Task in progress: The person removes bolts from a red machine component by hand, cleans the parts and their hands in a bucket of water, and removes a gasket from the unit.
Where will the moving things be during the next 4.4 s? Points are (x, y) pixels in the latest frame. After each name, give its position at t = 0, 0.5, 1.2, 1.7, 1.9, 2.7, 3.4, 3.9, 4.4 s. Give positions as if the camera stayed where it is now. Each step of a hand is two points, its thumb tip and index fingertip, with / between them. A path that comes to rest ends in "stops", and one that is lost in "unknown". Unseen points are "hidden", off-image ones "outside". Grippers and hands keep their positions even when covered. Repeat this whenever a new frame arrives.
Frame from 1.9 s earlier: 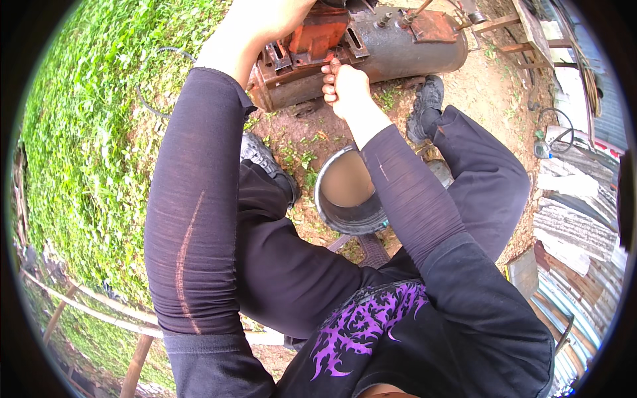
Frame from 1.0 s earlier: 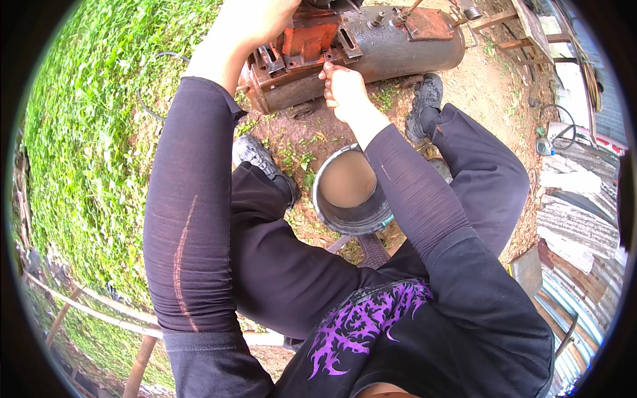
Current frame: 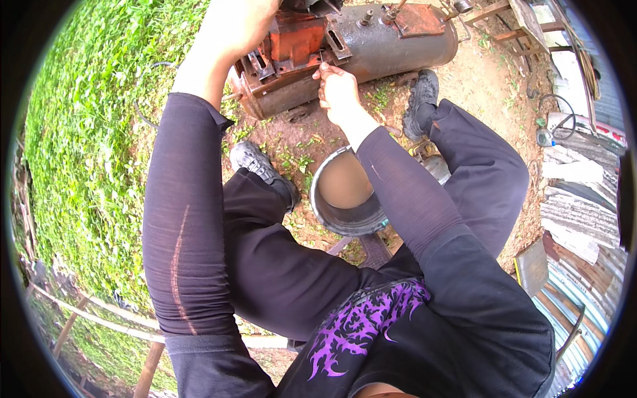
small thin metal pick: (322, 60) (324, 63) (308, 68) (317, 68) (322, 71) (312, 71) (306, 68) (307, 62) (315, 72)
right hand: (323, 64)/(317, 77) (325, 68)/(322, 81) (312, 73)/(314, 87) (318, 72)/(321, 86) (316, 73)/(317, 84) (311, 76)/(312, 88) (305, 73)/(306, 89) (304, 66)/(305, 84) (311, 75)/(313, 94)

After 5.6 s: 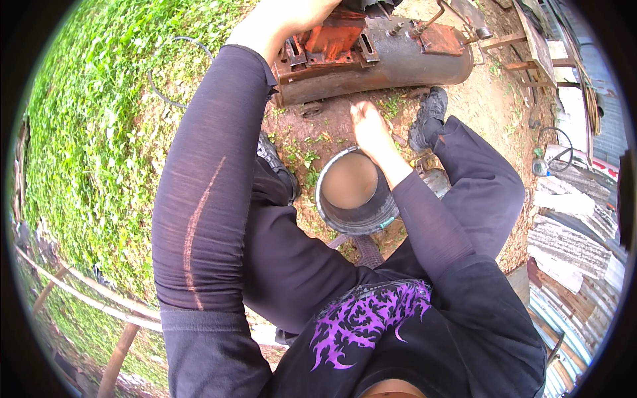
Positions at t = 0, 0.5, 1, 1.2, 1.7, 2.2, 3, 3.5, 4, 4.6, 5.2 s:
small thin metal pick: (351, 102) (327, 62) (337, 65) (337, 61) (347, 58) (348, 62) (334, 69) (336, 64) (347, 71) (327, 68) (323, 63)
right hand: (353, 108)/(356, 110) (325, 65)/(327, 68) (335, 67)/(337, 74) (334, 62)/(334, 68) (346, 58)/(344, 67) (345, 64)/(344, 72) (334, 71)/(336, 71) (332, 68)/(338, 68) (340, 73)/(346, 78) (325, 77)/(326, 73) (323, 67)/(323, 73)

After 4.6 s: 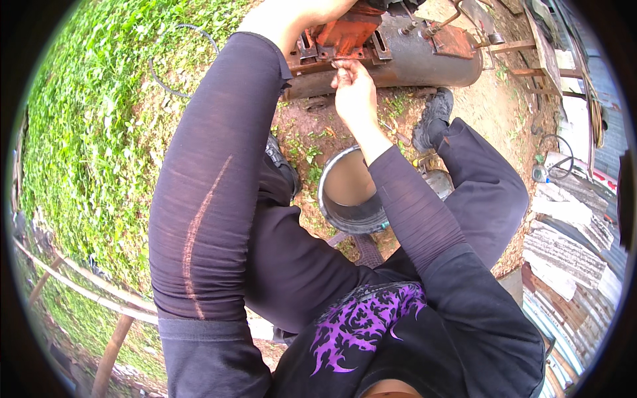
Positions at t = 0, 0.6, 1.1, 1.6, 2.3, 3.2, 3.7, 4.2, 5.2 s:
small thin metal pick: (338, 63) (335, 58) (335, 64) (343, 70) (338, 59) (338, 61) (328, 59) (336, 67) (327, 53)
right hand: (336, 72)/(336, 68) (334, 62)/(333, 68) (332, 68)/(331, 74) (340, 74)/(343, 80) (333, 63)/(337, 71) (334, 59)/(334, 68) (326, 65)/(326, 76) (336, 73)/(335, 82) (326, 56)/(322, 63)

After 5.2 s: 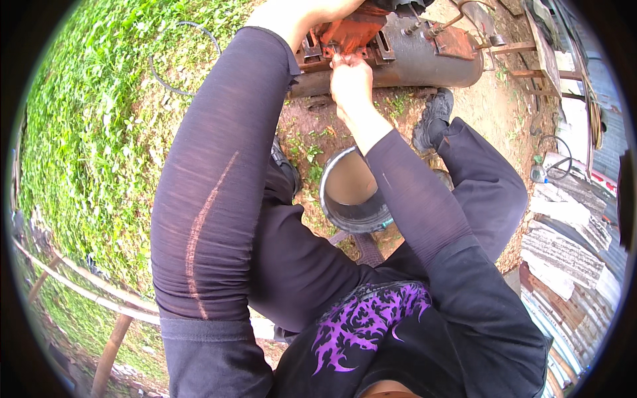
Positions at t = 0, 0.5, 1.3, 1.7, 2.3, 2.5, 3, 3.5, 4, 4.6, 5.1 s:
small thin metal pick: (335, 54) (341, 61) (341, 59) (341, 62) (343, 61) (341, 62) (347, 57) (347, 63) (349, 77) (352, 64) (360, 73)
right hand: (334, 56)/(331, 63) (338, 67)/(340, 78) (339, 62)/(336, 70) (343, 71)/(341, 81) (340, 65)/(338, 73) (339, 67)/(338, 75) (346, 62)/(343, 71) (347, 70)/(347, 82) (350, 81)/(348, 89) (350, 70)/(347, 78) (356, 76)/(353, 79)

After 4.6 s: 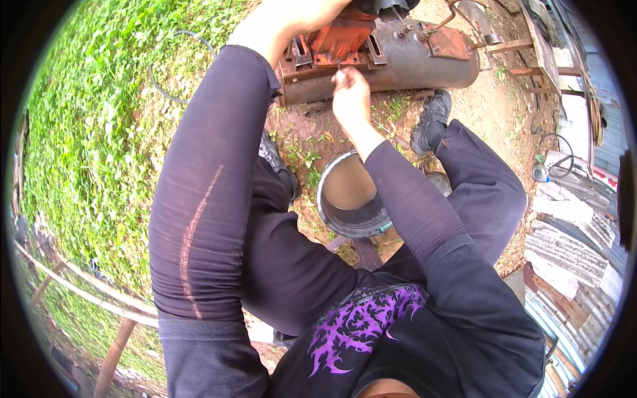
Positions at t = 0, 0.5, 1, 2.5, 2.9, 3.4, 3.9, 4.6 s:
small thin metal pick: (340, 69) (350, 77) (338, 93) hidden (349, 61) (345, 65) (345, 63) (336, 59)
right hand: (339, 74)/(336, 83) (346, 80)/(343, 83) (343, 103)/(340, 108) (346, 143)/(349, 150) (345, 63)/(337, 70) (345, 61)/(340, 77) (345, 63)/(336, 74) (337, 61)/(336, 76)

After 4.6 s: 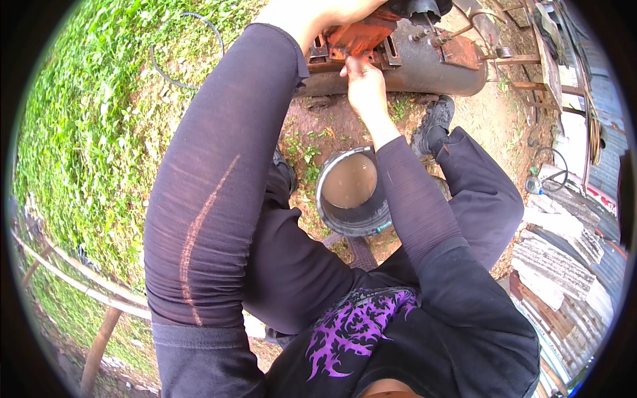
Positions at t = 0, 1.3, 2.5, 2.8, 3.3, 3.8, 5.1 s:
small thin metal pick: (348, 56) hidden hidden (373, 92) (376, 93) (372, 107) hidden
left hand: outside outside outside outside (401, 41)/(414, 28) (371, 104)/(378, 123) (337, 25)/outside
right hand: (350, 58)/(346, 72) (371, 56)/(364, 77) (377, 54)/(367, 70) (375, 94)/(372, 99) (385, 94)/(381, 91) (382, 110)/(379, 104) (346, 177)/(346, 177)

